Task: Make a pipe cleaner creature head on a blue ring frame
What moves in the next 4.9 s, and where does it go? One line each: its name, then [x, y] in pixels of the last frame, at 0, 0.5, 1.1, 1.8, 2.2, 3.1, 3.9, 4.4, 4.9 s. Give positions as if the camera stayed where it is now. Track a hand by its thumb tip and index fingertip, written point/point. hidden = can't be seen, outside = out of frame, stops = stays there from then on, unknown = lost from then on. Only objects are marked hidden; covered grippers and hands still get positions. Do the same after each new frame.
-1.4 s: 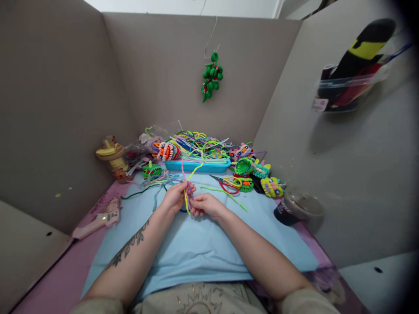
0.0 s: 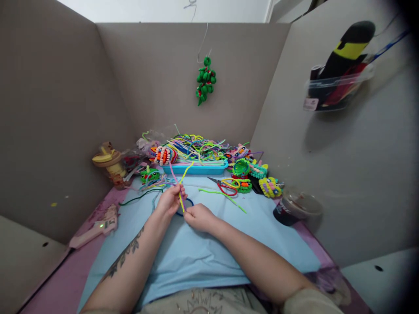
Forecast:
yellow, pink and purple pipe cleaner bunch: [179, 190] [178, 184] [188, 185] [205, 187] [208, 186] [198, 189] [182, 205] [193, 193] [204, 185]
left hand: [181, 186]/[181, 186] [180, 183]/[180, 188] [190, 186]/[191, 189] [198, 198]/[197, 195] [195, 197]/[193, 198] [194, 196]/[200, 185] [176, 182]/[186, 185] [188, 187]/[188, 183] [193, 188]/[196, 190]
right hand: [186, 215]/[190, 223] [199, 197]/[194, 202] [209, 183]/[203, 183] [203, 187]/[205, 190] [207, 184]/[209, 189] [198, 189]/[200, 195] [182, 208]/[187, 213] [193, 194]/[196, 197] [204, 184]/[205, 189]

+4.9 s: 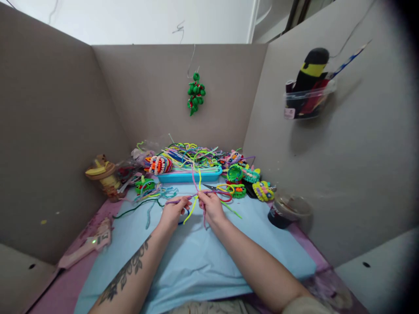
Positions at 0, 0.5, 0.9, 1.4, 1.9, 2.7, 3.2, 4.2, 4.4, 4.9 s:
yellow, pink and purple pipe cleaner bunch: [199, 194] [198, 195] [189, 199] [193, 216] [178, 195] [177, 193] [185, 184] [193, 179] [192, 180] [194, 174]
left hand: [188, 197]/[191, 199] [173, 193]/[170, 187] [189, 202]/[189, 204] [194, 217]/[194, 223] [178, 194]/[178, 196] [175, 193]/[174, 194] [170, 196]/[169, 202] [187, 201]/[189, 212] [186, 203]/[189, 212] [179, 208]/[176, 210]
right hand: [199, 192]/[200, 197] [198, 195]/[198, 197] [193, 200]/[191, 199] [200, 194]/[199, 197] [194, 196]/[190, 198] [176, 192]/[177, 195] [184, 185]/[187, 187] [192, 177]/[194, 182] [190, 177]/[193, 181] [193, 172]/[195, 176]

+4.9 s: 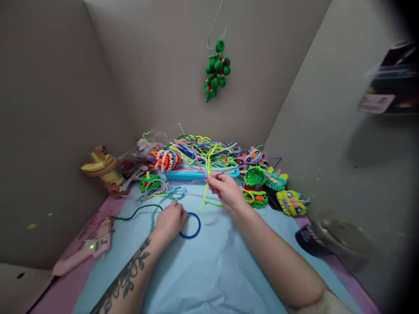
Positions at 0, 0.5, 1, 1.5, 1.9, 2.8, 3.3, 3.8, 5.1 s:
yellow, pink and purple pipe cleaner bunch: [208, 179] [215, 176] [221, 168] [212, 174] [213, 174] [198, 173] [211, 181] [218, 174] [217, 183]
dark blue pipe cleaner ring: [190, 225] [198, 174] [207, 167] [204, 175] [210, 177] [199, 175] [211, 182] [219, 178] [215, 176]
left hand: [187, 214]/[184, 216] [195, 177]/[195, 176] [200, 170]/[200, 167] [204, 170]/[201, 171] [213, 181]/[211, 171] [200, 174]/[197, 168] [211, 182]/[210, 177] [215, 182]/[215, 178] [208, 180]/[206, 185]
right hand: [207, 178]/[210, 182] [217, 178]/[218, 180] [223, 167]/[225, 170] [215, 174]/[216, 175] [217, 174]/[224, 173] [206, 189]/[204, 176] [199, 196]/[203, 174] [207, 187]/[210, 172] [220, 183]/[204, 182]

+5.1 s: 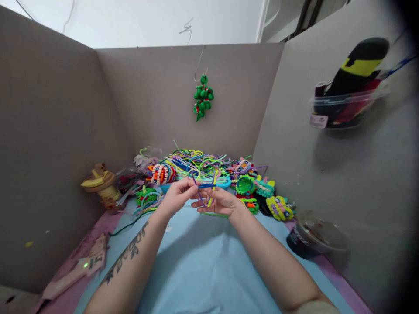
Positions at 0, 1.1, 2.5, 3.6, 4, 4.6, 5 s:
yellow, pink and purple pipe cleaner bunch: [207, 192] [207, 180] [197, 192] [192, 183] [195, 187] [198, 193] [196, 186]
dark blue pipe cleaner ring: [206, 186] [209, 181] [196, 188] [192, 182] [196, 183] [199, 190] [196, 186]
left hand: [199, 189]/[198, 194] [183, 176]/[184, 176] [191, 186]/[191, 181] [185, 177]/[184, 176] [188, 180]/[188, 176] [192, 185]/[195, 177] [186, 183]/[188, 180]
right hand: [209, 191]/[196, 191] [211, 177]/[210, 183] [203, 184]/[203, 185] [197, 190]/[199, 192] [207, 179]/[205, 178] [209, 183]/[210, 183] [209, 183]/[207, 181]

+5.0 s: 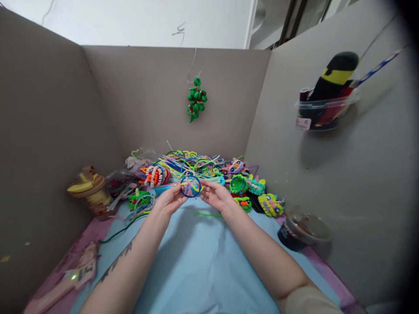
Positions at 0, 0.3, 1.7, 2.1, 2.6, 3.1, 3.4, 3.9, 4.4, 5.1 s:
yellow, pink and purple pipe cleaner bunch: [191, 187] [190, 186] [192, 188] [195, 197] [198, 200] [198, 201] [196, 199] [191, 197] [195, 194] [193, 202]
dark blue pipe cleaner ring: [191, 187] [190, 186] [193, 184] [196, 191] [198, 196] [199, 196] [197, 195] [192, 190] [195, 190] [195, 195]
left hand: [182, 184]/[183, 181] [180, 184]/[183, 181] [185, 184]/[180, 175] [195, 195]/[196, 184] [196, 197]/[199, 182] [197, 195]/[197, 182] [196, 193]/[195, 182] [191, 188]/[187, 180] [194, 191]/[193, 183] [194, 193]/[193, 184]
right hand: [204, 183]/[202, 182] [201, 187]/[200, 182] [206, 182]/[207, 178] [197, 191]/[195, 186] [201, 185]/[200, 187] [200, 186]/[200, 188] [198, 187]/[198, 190] [194, 193]/[193, 195] [198, 192]/[197, 191] [198, 195]/[197, 197]

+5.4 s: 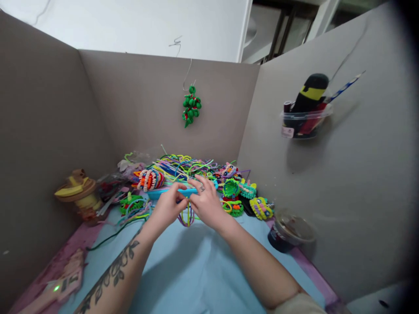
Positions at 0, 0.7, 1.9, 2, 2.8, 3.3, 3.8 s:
yellow, pink and purple pipe cleaner bunch: [187, 209] [187, 199] [190, 191] [190, 191] [176, 185] [158, 176] [162, 180]
dark blue pipe cleaner ring: [188, 201] [187, 193] [189, 194] [190, 195] [174, 180] [155, 174] [159, 177]
left hand: [187, 200]/[188, 191] [186, 193]/[185, 182] [187, 196]/[184, 185] [188, 196]/[185, 184] [170, 186]/[165, 174] [153, 178]/[142, 165] [158, 179]/[149, 167]
right hand: [191, 201]/[189, 203] [191, 195]/[190, 196] [191, 195]/[188, 196] [192, 194]/[189, 195] [195, 190]/[199, 176] [244, 180]/[252, 176] [247, 174]/[248, 183]

